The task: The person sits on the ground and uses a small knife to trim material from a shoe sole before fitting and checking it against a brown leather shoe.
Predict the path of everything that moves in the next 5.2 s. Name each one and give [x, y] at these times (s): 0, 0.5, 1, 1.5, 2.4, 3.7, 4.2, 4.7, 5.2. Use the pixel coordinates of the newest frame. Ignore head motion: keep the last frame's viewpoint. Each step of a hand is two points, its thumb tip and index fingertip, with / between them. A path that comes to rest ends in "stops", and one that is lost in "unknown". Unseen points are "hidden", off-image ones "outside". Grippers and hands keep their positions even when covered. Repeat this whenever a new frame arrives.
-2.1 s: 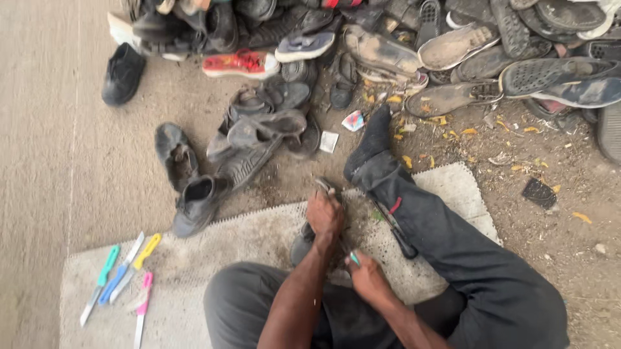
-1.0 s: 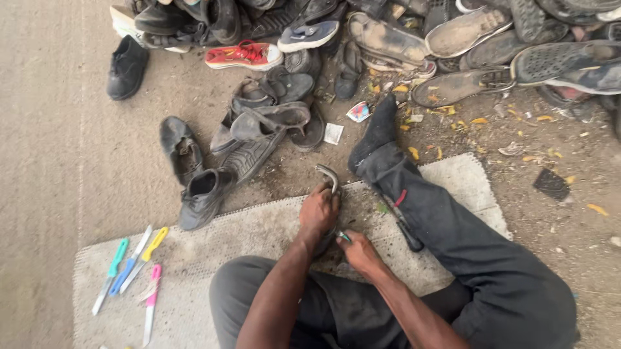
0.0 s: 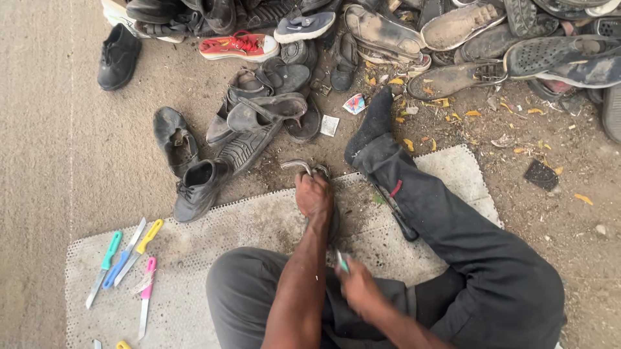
teal-handled knife: [342, 262] [353, 239] [360, 232] [352, 244] [354, 213] [341, 246] [344, 241] [346, 256] [344, 238]
dark shoe sole: [326, 208] [318, 210] [318, 216] [317, 213] [309, 219] [316, 222] [318, 219] [324, 213] [326, 221]
dark grey shoe upper: [318, 199] [308, 203] [311, 212] [311, 208] [300, 219] [307, 221] [309, 217] [316, 209] [297, 209]
left hand: [313, 177]/[313, 182] [316, 177]/[288, 182] [342, 212]/[335, 203] [341, 208]/[334, 204] [346, 198]/[339, 186] [338, 188]/[320, 178] [338, 185]/[318, 177] [333, 177]/[315, 169] [294, 183]/[285, 188]
right hand: [337, 263]/[335, 265] [350, 245]/[352, 242] [359, 237]/[365, 230] [351, 250]/[357, 254] [349, 217]/[355, 211] [341, 250]/[345, 251] [341, 248]/[347, 252] [347, 265]/[351, 262] [344, 247]/[347, 246]

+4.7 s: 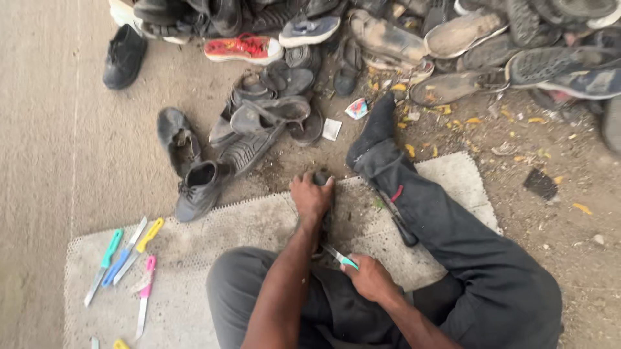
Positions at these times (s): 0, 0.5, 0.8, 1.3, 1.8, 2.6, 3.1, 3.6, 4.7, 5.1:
teal-handled knife: [343, 259] [342, 241] [331, 253] [355, 230] [382, 224] [400, 89] [305, 145] [357, 232] [321, 209] [336, 240]
dark shoe sole: [321, 215] [323, 222] [323, 222] [323, 222] [337, 218] hidden hidden hidden hidden hidden
dark grey shoe upper: [314, 211] [296, 212] [306, 202] [538, 302] hidden hidden hidden hidden hidden hidden
dusty grey-brown strap shoe: [270, 113] [270, 113] [270, 113] [270, 113] [270, 113] [270, 113] [277, 132] [304, 190] [316, 194] [318, 200]
left hand: [331, 180]/[314, 172] [292, 186]/[284, 191] [303, 213]/[288, 200] [513, 284]/[497, 236] [329, 241]/[315, 213] [291, 190]/[292, 193] [292, 175]/[281, 177] [297, 200]/[292, 196] [312, 214]/[314, 214] [314, 214]/[312, 214]
right hand: [344, 267]/[349, 264] [341, 250]/[344, 248] [331, 259]/[334, 255] [363, 242]/[368, 237] [369, 224]/[373, 225] [366, 101]/[369, 97] [302, 152]/[310, 154] [367, 245]/[362, 245] [334, 221]/[333, 213] [344, 251]/[344, 238]

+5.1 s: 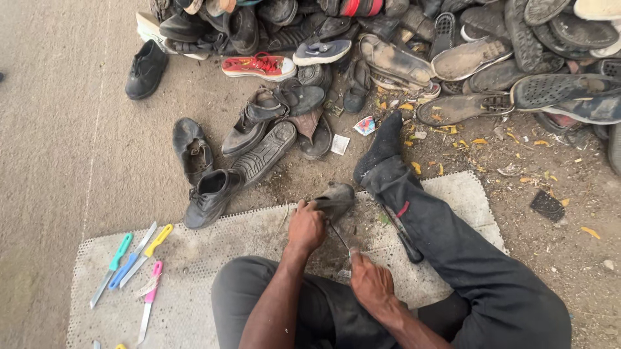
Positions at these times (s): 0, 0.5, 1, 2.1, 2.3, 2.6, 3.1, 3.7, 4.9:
teal-handled knife: [345, 246] [336, 245] [333, 248] [339, 238] [339, 231] [339, 239] [347, 243] [370, 225] [351, 247]
dusty grey-brown strap shoe: [329, 207] [327, 204] [329, 205] [320, 190] [322, 184] [324, 181] [313, 190] [307, 219] [309, 218]
left hand: [324, 220]/[323, 220] [325, 218]/[322, 218] [328, 217]/[324, 216] [340, 212]/[341, 211] [344, 204]/[341, 207] [345, 193]/[340, 199] [347, 185]/[345, 196] [354, 211]/[356, 208] [346, 200]/[342, 193]
right hand: [354, 257]/[354, 245] [337, 251]/[334, 256] [333, 254]/[333, 256] [337, 240]/[336, 246] [339, 239]/[341, 235] [338, 245]/[337, 248] [345, 245]/[343, 247] [369, 229]/[369, 226] [351, 249]/[354, 246]

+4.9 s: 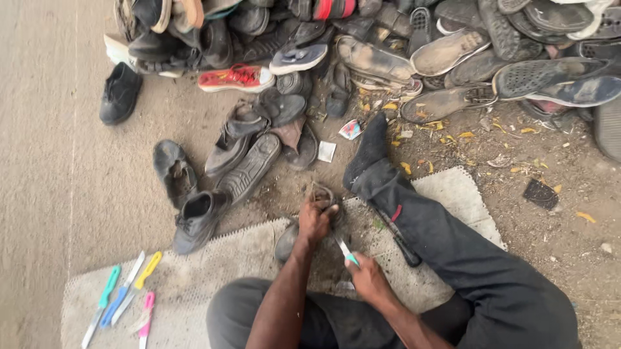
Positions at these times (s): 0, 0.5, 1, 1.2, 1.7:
teal-handled knife: [347, 254] [342, 245] [342, 246] [343, 266] [346, 254]
left hand: [339, 207]/[334, 200] [336, 201]/[331, 196] [329, 196]/[326, 193] [325, 197]/[321, 192] [327, 211]/[313, 204]
right hand: [347, 257]/[350, 253] [340, 252]/[343, 256] [339, 253]/[342, 255] [341, 265]/[343, 266] [345, 259]/[348, 259]

